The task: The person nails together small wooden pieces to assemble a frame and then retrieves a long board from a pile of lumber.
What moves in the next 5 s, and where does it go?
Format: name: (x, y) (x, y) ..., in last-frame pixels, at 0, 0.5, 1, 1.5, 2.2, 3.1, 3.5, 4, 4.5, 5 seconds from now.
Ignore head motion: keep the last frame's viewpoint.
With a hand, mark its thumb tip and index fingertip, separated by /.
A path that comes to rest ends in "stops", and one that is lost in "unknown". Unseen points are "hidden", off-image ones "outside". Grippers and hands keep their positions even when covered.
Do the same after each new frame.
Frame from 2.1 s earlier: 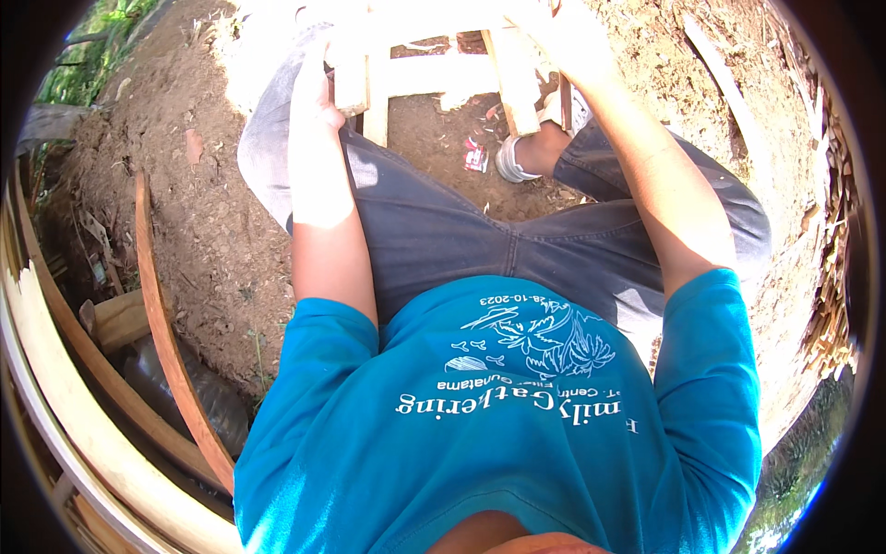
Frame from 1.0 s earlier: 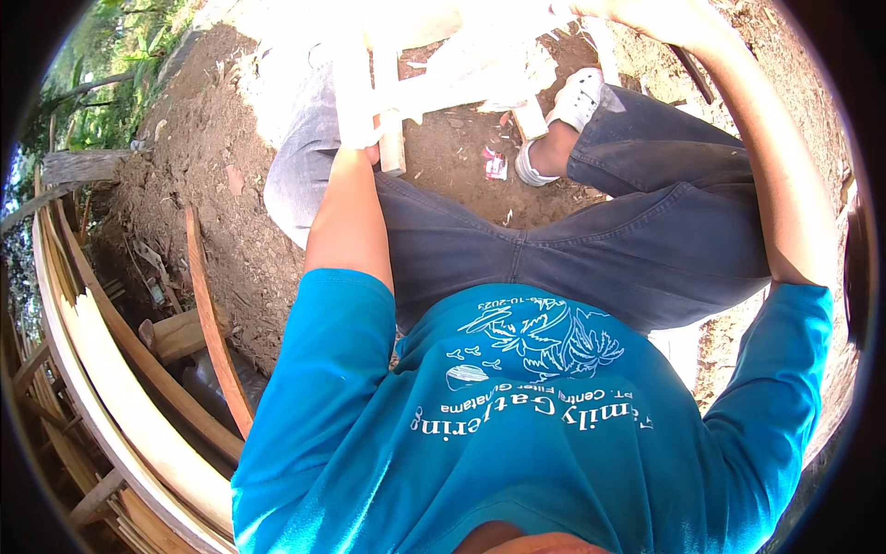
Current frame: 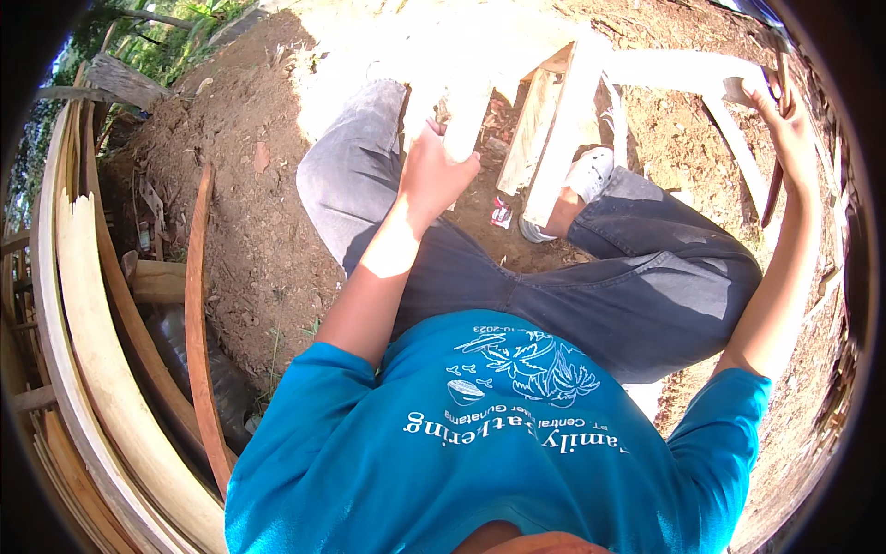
wooden-handled hammer: (784, 125) (729, 120) (647, 123) (640, 106) (652, 172) (644, 174) (582, 213) (556, 231) (597, 156) (599, 140)
short curved wooden slat: (671, 69) (570, 75) (519, 100) (528, 101) (535, 101) (533, 104) (529, 104) (537, 106) (529, 58) (521, 52)
small wooden frame: (519, 104) (493, 115) (499, 122) (499, 122) (499, 122) (499, 122) (499, 122) (495, 128) (494, 96) (495, 97)
left hand: (471, 151)/(439, 128) (457, 166)/(416, 144) (447, 132)/(389, 100) (446, 110)/(420, 74) (451, 94)/(425, 66) (461, 101)/(429, 71) (462, 111)/(423, 72) (457, 111)/(423, 71) (459, 56)/(430, 22) (438, 52)/(410, 27)
right hand: (749, 85)/(757, 66) (675, 112)/(693, 75) (612, 140)/(611, 90) (611, 128)/(618, 97) (637, 117)/(649, 126) (622, 123)/(640, 137) (607, 148)/(599, 162) (542, 178)/(544, 185) (607, 95)/(610, 105) (601, 78)/(613, 87)

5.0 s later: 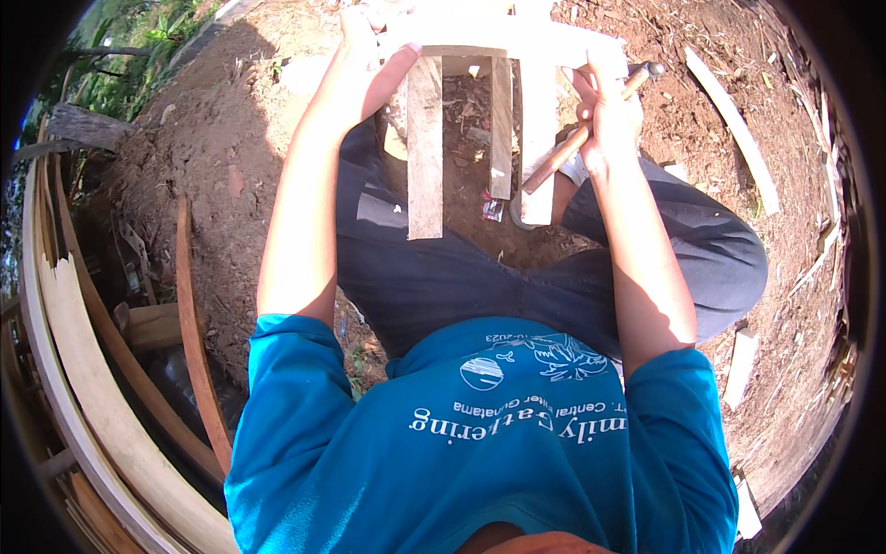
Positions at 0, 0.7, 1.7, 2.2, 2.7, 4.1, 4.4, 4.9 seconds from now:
wooden-handled hammer: (592, 125) (585, 251) (560, 260) (569, 261) (574, 255) (523, 198) (506, 190) (565, 208)
short curved wooden slat: (501, 37) (492, 180) (502, 177) (505, 177) (509, 176) (488, 245) (488, 245) (482, 236)
small wooden frame: (478, 90) (480, 129) (479, 129) (481, 124) (478, 118) (465, 143) stops
small metal nail: hidden hidden hidden hidden hidden (444, 196) (430, 186) (421, 168)
left hand: (408, 48)/(374, 24) (373, 173)/(416, 159) (392, 177)/(428, 166) (398, 178)/(429, 168) (411, 174)/(438, 168) (431, 196)/(418, 185) (427, 186)/(419, 162) (421, 180)/(419, 166)
right hand: (591, 59)/(602, 66) (592, 183)/(588, 185) (593, 180)/(569, 204) (606, 186)/(581, 201) (611, 186)/(583, 205) (458, 189)/(484, 172) (444, 183)/(453, 160) (537, 205)/(522, 161)

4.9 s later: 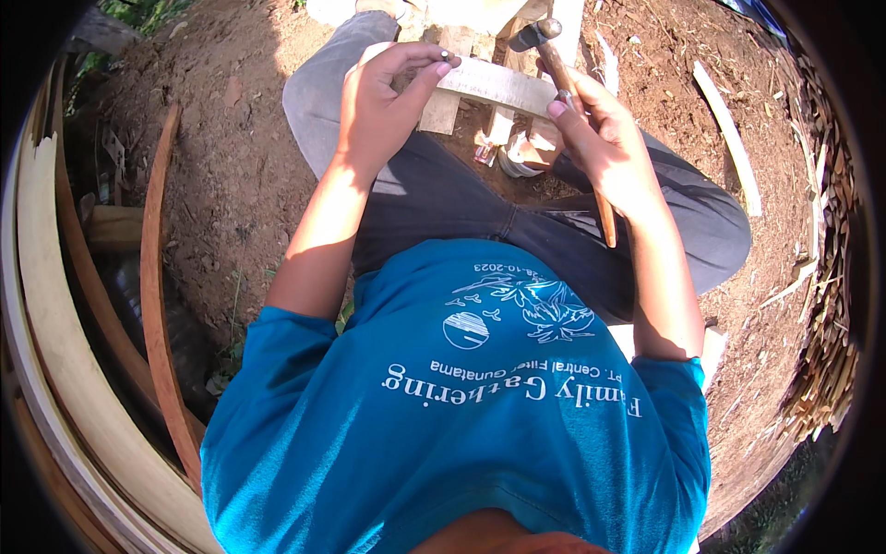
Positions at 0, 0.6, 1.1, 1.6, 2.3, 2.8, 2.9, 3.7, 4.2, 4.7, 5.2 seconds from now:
wooden-handled hammer: (576, 114) (566, 103) (544, 101) (554, 97) (488, 47) (502, 54) (500, 56) (494, 45) (483, 57) (436, 44) (468, 50)
short curved wooden slat: (509, 89) (501, 88) (488, 87) (484, 89) (475, 87) (468, 86) (464, 86) (467, 79) (563, 100) stops
small metal nail: (447, 57) (460, 62) (458, 65) (454, 69) (454, 69) (461, 70) (461, 67) (457, 61) hidden hidden hidden
left hand: (444, 67)/(444, 57) (450, 71)/(451, 59) (442, 70)/(447, 57) (451, 80)/(448, 48) (444, 93)/(437, 47) (447, 94)/(441, 48) (448, 90)/(441, 46) (449, 89)/(437, 48) (411, 88)/(410, 50) (412, 72)/(401, 34) (422, 64)/(425, 56)
right hand: (552, 102)/(541, 69) (543, 120)/(531, 56) (528, 119)/(521, 57) (536, 108)/(528, 60) (456, 58)/(457, 56) (472, 60)/(472, 63) (469, 59)/(471, 66) (469, 48)/(469, 50) (455, 73)/(464, 62) (416, 57)/(427, 48) (447, 59)/(459, 58)

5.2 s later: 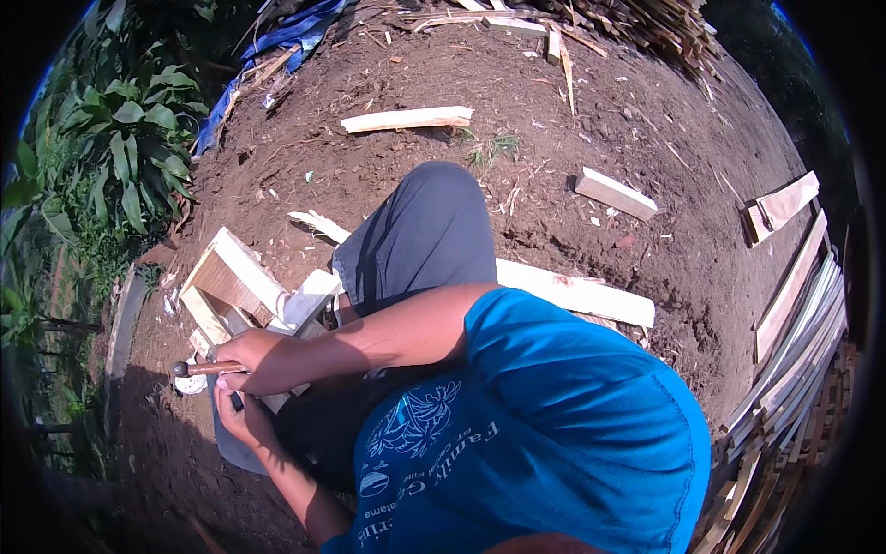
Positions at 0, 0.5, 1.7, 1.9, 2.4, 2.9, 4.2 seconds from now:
wooden-handled hammer: (233, 367) (266, 371) (288, 331) (337, 301) (535, 263) (547, 308) (574, 295)
short curved wooden slat: (287, 321) (285, 323) (286, 321) (273, 333) (285, 320) stops
long bark-edged board: (554, 288) (554, 288) (554, 288) (554, 288) (554, 288) (554, 288) (535, 265)
left hand: (242, 382)/(239, 376) (245, 384)/(243, 379) (239, 376)/(237, 375) (231, 375)/(229, 374) stops
right hand: (232, 384)/(237, 373) (269, 382)/(267, 378) (286, 348)/(275, 341) (330, 310)/(324, 302) (531, 239)/(524, 238) (542, 296)/(547, 303) (577, 272)/(587, 281)

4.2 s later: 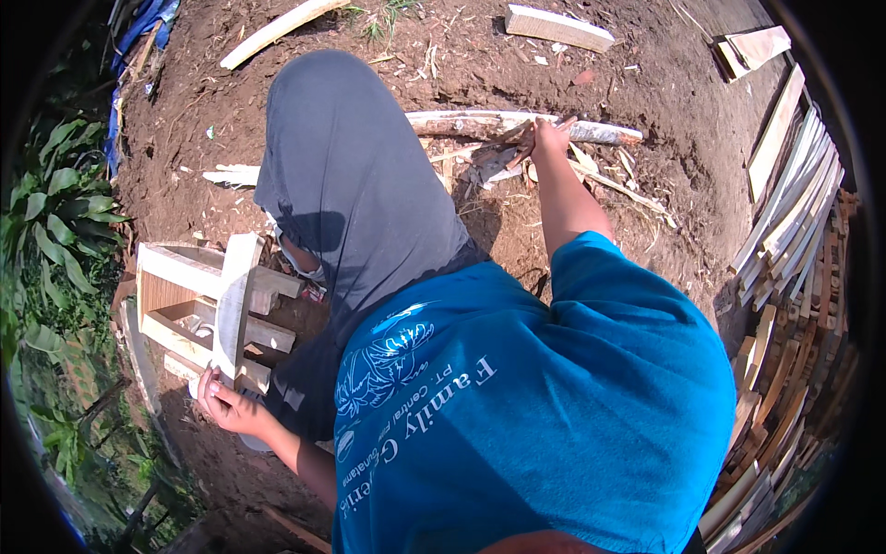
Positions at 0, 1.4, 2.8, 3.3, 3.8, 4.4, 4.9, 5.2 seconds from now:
wooden-handled hammer: (537, 144) (518, 146) (519, 141) (522, 144) (533, 147) (218, 160) (219, 362) (220, 370)
short curved wooden slat: (233, 305) (228, 336) (233, 311) (233, 312) (240, 307) (226, 341) (222, 350) (223, 349)
long bark-edged board: (478, 126) (500, 116) (501, 128) (497, 129) (467, 133) hidden hidden hidden
left hand: (209, 385)/(211, 372) (213, 393)/(209, 391) (218, 384)/(224, 387) (217, 386)/(218, 388) (226, 387)/(217, 385) (223, 387)/(214, 385) (218, 384)/(210, 379) (218, 382)/(210, 376)
right hand: (534, 120)/(548, 126) (499, 128)/(527, 134) (501, 131)/(515, 143) (502, 131)/(517, 144) (519, 129)/(531, 139) (222, 194)/(205, 164) (228, 363)/(201, 353) (227, 369)/(194, 360)

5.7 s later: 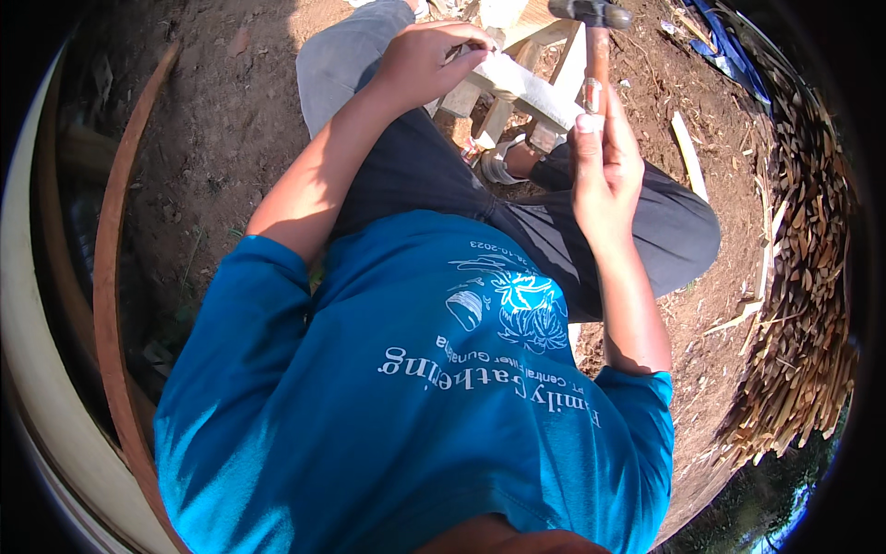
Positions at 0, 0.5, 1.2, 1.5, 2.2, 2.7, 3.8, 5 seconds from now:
wooden-handled hammer: (594, 94) (636, 93) (658, 144) (628, 146) (638, 141) (643, 134) (618, 85) (631, 128)
short curved wooden slat: (529, 91) (528, 94) (534, 100) (526, 105) (536, 89) (543, 82) stops
left hand: (480, 55)/(483, 43) (483, 58)/(483, 46) (458, 82)/(472, 41) (451, 84)/(459, 44) (458, 65)/(469, 27) (478, 62)/(486, 35) (490, 69)/(501, 30) (479, 67)/(483, 28)
right hand: (575, 120)/(581, 81) (591, 110)/(595, 72) (656, 132)/(648, 126) (623, 143)/(618, 138) (632, 138)/(625, 132) (638, 134)/(632, 126) (613, 111)/(611, 83) (606, 114)/(624, 110)

